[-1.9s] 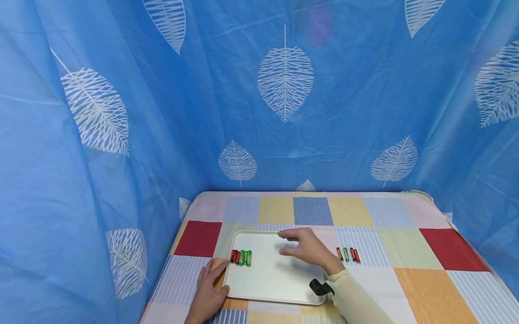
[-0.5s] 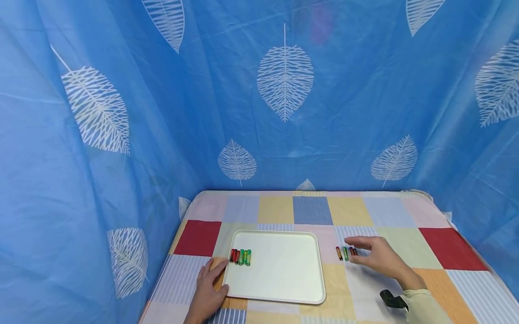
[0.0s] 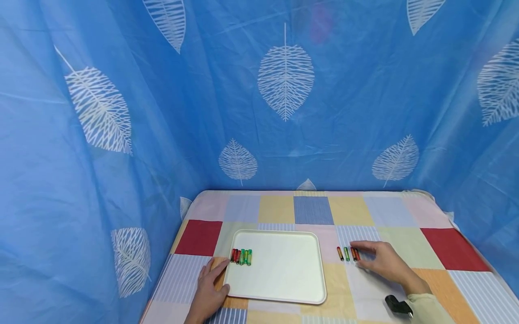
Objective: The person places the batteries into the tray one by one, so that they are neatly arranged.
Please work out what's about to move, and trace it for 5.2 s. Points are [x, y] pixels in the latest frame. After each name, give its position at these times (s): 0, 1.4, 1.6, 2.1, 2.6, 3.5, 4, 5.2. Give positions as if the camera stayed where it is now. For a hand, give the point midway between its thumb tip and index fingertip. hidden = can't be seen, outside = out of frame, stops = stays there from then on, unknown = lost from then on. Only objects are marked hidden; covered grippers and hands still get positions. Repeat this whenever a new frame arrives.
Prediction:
red and black battery: [358, 255] [322, 249] [312, 248] [287, 248] [266, 251] [253, 254] stops
right hand: [354, 256] [323, 249] [312, 249] [286, 249] [265, 251] [252, 255] [262, 252] [308, 245]

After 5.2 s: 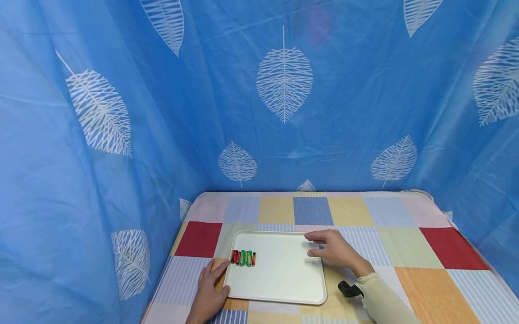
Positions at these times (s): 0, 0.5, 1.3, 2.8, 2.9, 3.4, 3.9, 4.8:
red and black battery: [352, 252] [352, 252] [352, 252] [354, 252] [354, 252] [345, 250] [328, 249] [294, 250]
right hand: [309, 246] [326, 247] [349, 250] [353, 252] [354, 251] [345, 250] [329, 249] [295, 250]

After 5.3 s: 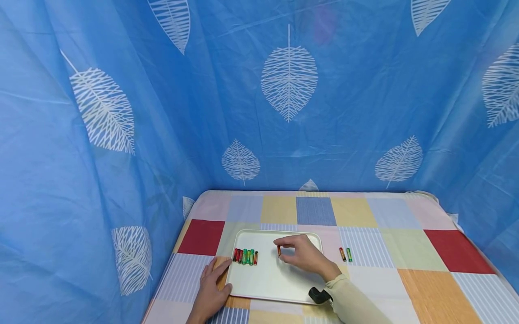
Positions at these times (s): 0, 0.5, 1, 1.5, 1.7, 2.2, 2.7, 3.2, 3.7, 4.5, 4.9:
red and black battery: [279, 251] [266, 253] [261, 257] [258, 257] stops
right hand: [278, 252] [266, 253] [260, 258] [256, 258] [256, 258] [261, 256] [277, 251] [301, 246] [323, 246] [345, 253] [349, 254]

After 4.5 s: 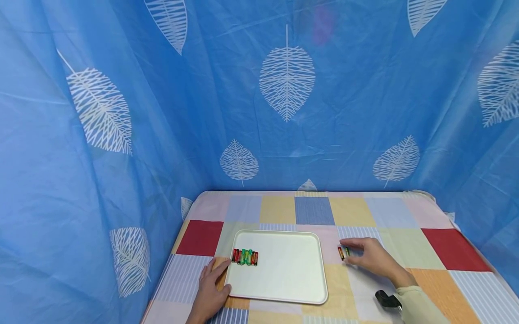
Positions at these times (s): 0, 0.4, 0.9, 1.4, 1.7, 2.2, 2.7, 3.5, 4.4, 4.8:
green battery: [347, 253] [350, 254] [350, 254] [349, 254] [349, 253] [341, 251] [322, 248] [289, 246] [262, 258] [260, 258]
right hand: [343, 253] [348, 253] [348, 253] [348, 253] [348, 252] [340, 249] [323, 248] [289, 246] [261, 258] [258, 258]

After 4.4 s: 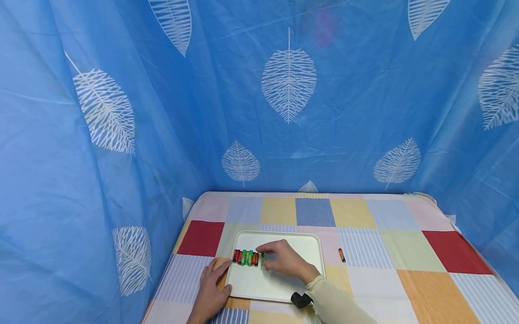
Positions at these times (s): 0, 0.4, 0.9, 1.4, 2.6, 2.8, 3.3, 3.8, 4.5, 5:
right hand: [262, 259] [259, 259] [262, 256] [279, 250] [331, 249] [336, 251] [340, 254] [341, 254] [340, 254] [338, 249]

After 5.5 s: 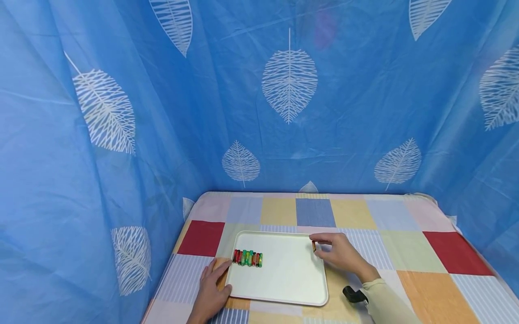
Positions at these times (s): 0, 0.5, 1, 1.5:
red and black battery: [314, 247] [290, 249] [270, 257] [265, 259]
right hand: [315, 247] [291, 250] [271, 257] [264, 260]

